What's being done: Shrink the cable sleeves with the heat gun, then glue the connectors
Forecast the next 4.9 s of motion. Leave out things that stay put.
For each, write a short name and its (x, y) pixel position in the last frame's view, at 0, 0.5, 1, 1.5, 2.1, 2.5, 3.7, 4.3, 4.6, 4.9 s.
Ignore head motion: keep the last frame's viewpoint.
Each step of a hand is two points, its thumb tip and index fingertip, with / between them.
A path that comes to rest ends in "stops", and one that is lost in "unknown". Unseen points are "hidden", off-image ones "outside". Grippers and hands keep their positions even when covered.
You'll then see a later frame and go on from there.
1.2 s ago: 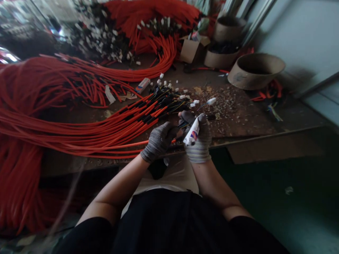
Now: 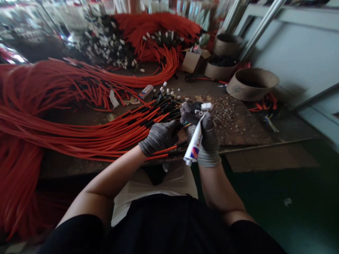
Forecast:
white glue tube: (195, 141) (184, 145) (188, 139) (174, 143) (176, 136) (171, 137) (186, 155) (221, 147) (200, 141) (194, 137)
orange sleeved cable with connector: (175, 128) (159, 138) (152, 150) (149, 154) (151, 150) (152, 149) (167, 146) (172, 149) hidden hidden
orange sleeved cable with connector: hidden hidden hidden hidden hidden hidden hidden hidden (162, 117) (171, 132)
left hand: (177, 134)/(178, 128) (173, 123)/(170, 122) (139, 135)/(155, 134) (149, 153)/(154, 132) (151, 127)/(150, 126) (148, 120)/(148, 124) (157, 144)/(160, 137) (175, 154)/(176, 143) (165, 124)/(166, 121) (172, 133)/(172, 133)
right hand: (209, 117)/(188, 119) (191, 127)/(178, 127) (193, 131)/(186, 133) (177, 134)/(171, 139) (179, 128)/(174, 131) (173, 130)/(168, 131) (193, 136)/(184, 138) (237, 131)/(222, 126) (217, 126)/(201, 125) (200, 119)/(188, 122)

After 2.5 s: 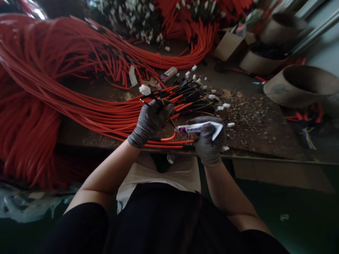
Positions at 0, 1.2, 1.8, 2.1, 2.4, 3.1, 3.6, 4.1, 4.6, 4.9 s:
white glue tube: (199, 128) (210, 151) (249, 150) (228, 139) (225, 134) (226, 144) (232, 142) (231, 131) (207, 130) (211, 127)
orange sleeved cable with connector: (173, 137) (189, 137) (188, 141) hidden hidden hidden hidden hidden hidden hidden
orange sleeved cable with connector: hidden hidden hidden (182, 104) (194, 122) (201, 132) (205, 122) (193, 131) (179, 140) (179, 132)
left hand: (175, 104)/(173, 109) (177, 133)/(181, 125) (191, 147)/(194, 135) (184, 113)/(185, 109) (194, 124)/(193, 124) (210, 129)/(205, 132) (218, 130)/(215, 126) unknown
right hand: (204, 121)/(195, 121) (226, 132)/(210, 133) (278, 137)/(259, 128) (257, 126)/(233, 122) (240, 114)/(221, 115) (252, 125)/(229, 121) (253, 129)/(230, 122) (247, 123)/(230, 123) (219, 118)/(205, 124) (224, 115)/(209, 120)

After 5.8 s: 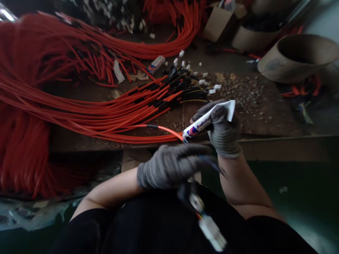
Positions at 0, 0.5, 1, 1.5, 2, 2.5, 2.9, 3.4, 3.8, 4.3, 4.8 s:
white glue tube: (207, 120) (196, 132) (235, 127) (237, 124) (230, 122) (221, 121) (245, 130) (220, 128) (215, 125) (218, 124) (229, 118)
orange sleeved cable with connector: (175, 133) (178, 142) (181, 121) (186, 124) hidden hidden hidden hidden hidden hidden hidden
orange sleeved cable with connector: hidden hidden hidden hidden (183, 115) (193, 120) (193, 123) (193, 113) (194, 111) (194, 114) (180, 129)
left hand: (202, 163)/(206, 155) (208, 185)/(208, 175) (154, 126)/(151, 120) (192, 134)/(191, 125) (187, 114)/(184, 110) (201, 117)/(197, 120) (198, 120)/(193, 123) (201, 117)/(198, 111) (206, 113)/(193, 112) (207, 110)/(196, 109) (174, 107)/(184, 104)
right hand: (211, 106)/(200, 113) (192, 127)/(186, 129) (248, 104)/(226, 98) (262, 111)/(246, 106) unknown

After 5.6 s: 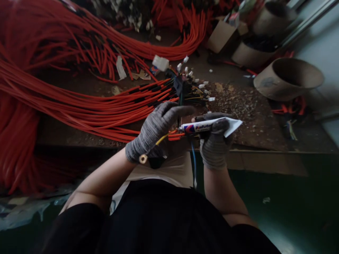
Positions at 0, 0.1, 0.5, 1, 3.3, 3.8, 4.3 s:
white glue tube: (209, 126) (212, 124) (205, 125) (204, 134) (222, 142) (244, 139) (226, 141)
orange sleeved cable with connector: (175, 133) (173, 131) (169, 131) (180, 146) hidden hidden hidden
orange sleeved cable with connector: hidden hidden hidden hidden (197, 126) (199, 133) (201, 117)
left hand: (193, 132)/(191, 113) (187, 111)/(187, 106) (183, 96)/(179, 100) (214, 189)/(211, 180) (201, 125)/(200, 119) (205, 137)/(200, 140) (216, 117)/(214, 113)
right hand: (221, 116)/(208, 121) (222, 112)/(210, 116) (214, 115)/(202, 117) (214, 123)/(202, 128) (238, 116)/(215, 116) (273, 121)/(243, 107) (251, 121)/(227, 115)

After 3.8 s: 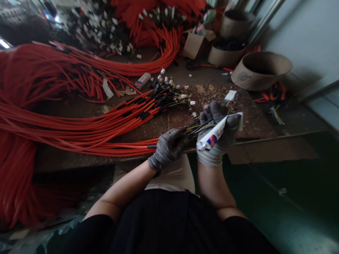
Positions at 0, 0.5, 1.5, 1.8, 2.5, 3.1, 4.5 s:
white glue tube: (216, 134) (202, 140) (188, 130) (178, 129) (178, 128) (179, 116) (222, 131)
orange sleeved cable with connector: (179, 135) (178, 121) (158, 140) (155, 142) (151, 135) (154, 137) (174, 134)
left hand: (187, 139)/(185, 142) (191, 119)/(188, 116) (149, 131)/(163, 117) (155, 135)/(157, 116) (143, 96)/(145, 102) (148, 98)/(152, 103) (153, 145)/(153, 140)
right hand: (233, 114)/(209, 106) (216, 118)/(198, 116) (193, 121)/(188, 125) (182, 118)/(176, 125) (179, 117)/(173, 123) (186, 107)/(179, 112) (238, 115)/(216, 108)

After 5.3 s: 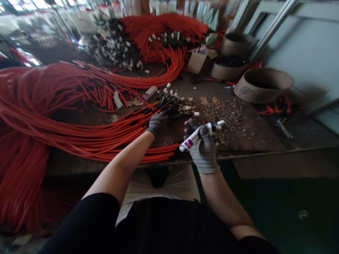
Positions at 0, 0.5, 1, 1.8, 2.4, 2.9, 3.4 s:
white glue tube: (195, 138) (201, 140) (230, 147) (213, 139) (203, 134) (179, 138) (174, 136)
orange sleeved cable with connector: (162, 114) (169, 141) (180, 145) (180, 127) (164, 119) (153, 148) hidden
left hand: (165, 121)/(166, 117) (170, 142)/(171, 144) (186, 149)/(183, 153) (187, 132)/(187, 126) (177, 119)/(174, 115) (150, 137)/(162, 125) unknown
right hand: (208, 125)/(193, 125) (206, 123)/(191, 123) (228, 120)/(212, 134) unknown

